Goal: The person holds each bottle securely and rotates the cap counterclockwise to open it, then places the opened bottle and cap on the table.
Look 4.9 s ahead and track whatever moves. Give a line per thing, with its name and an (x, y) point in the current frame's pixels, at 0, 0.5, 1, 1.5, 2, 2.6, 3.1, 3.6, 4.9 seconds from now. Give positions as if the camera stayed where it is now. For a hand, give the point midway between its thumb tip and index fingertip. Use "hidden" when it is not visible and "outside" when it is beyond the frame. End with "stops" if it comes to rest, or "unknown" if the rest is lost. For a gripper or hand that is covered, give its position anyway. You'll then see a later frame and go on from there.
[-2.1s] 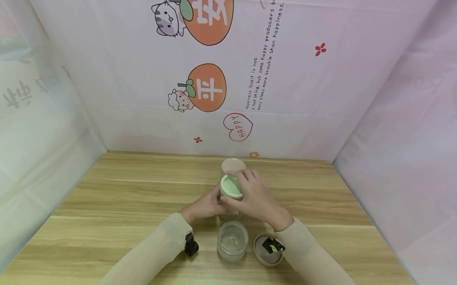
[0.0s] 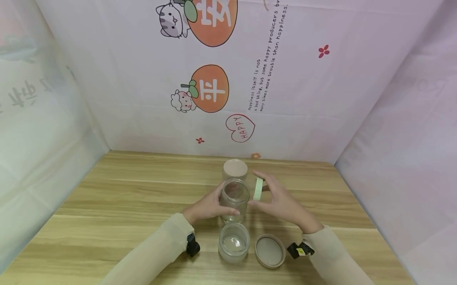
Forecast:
light green jar lid: (258, 190) (260, 195) (262, 204) (263, 210) (263, 214) (263, 217) stops
right hand: (254, 187) (259, 193) (262, 201) (265, 206) (265, 211) (266, 216) stops

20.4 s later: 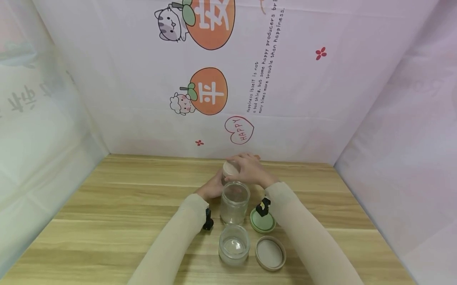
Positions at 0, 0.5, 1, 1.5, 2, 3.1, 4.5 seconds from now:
beige jar lid: (233, 169) (234, 166) (235, 165) (240, 164) (246, 162) (260, 169) (261, 190)
right hand: (230, 169) (232, 167) (233, 164) (239, 163) (246, 160) (259, 167) (264, 187)

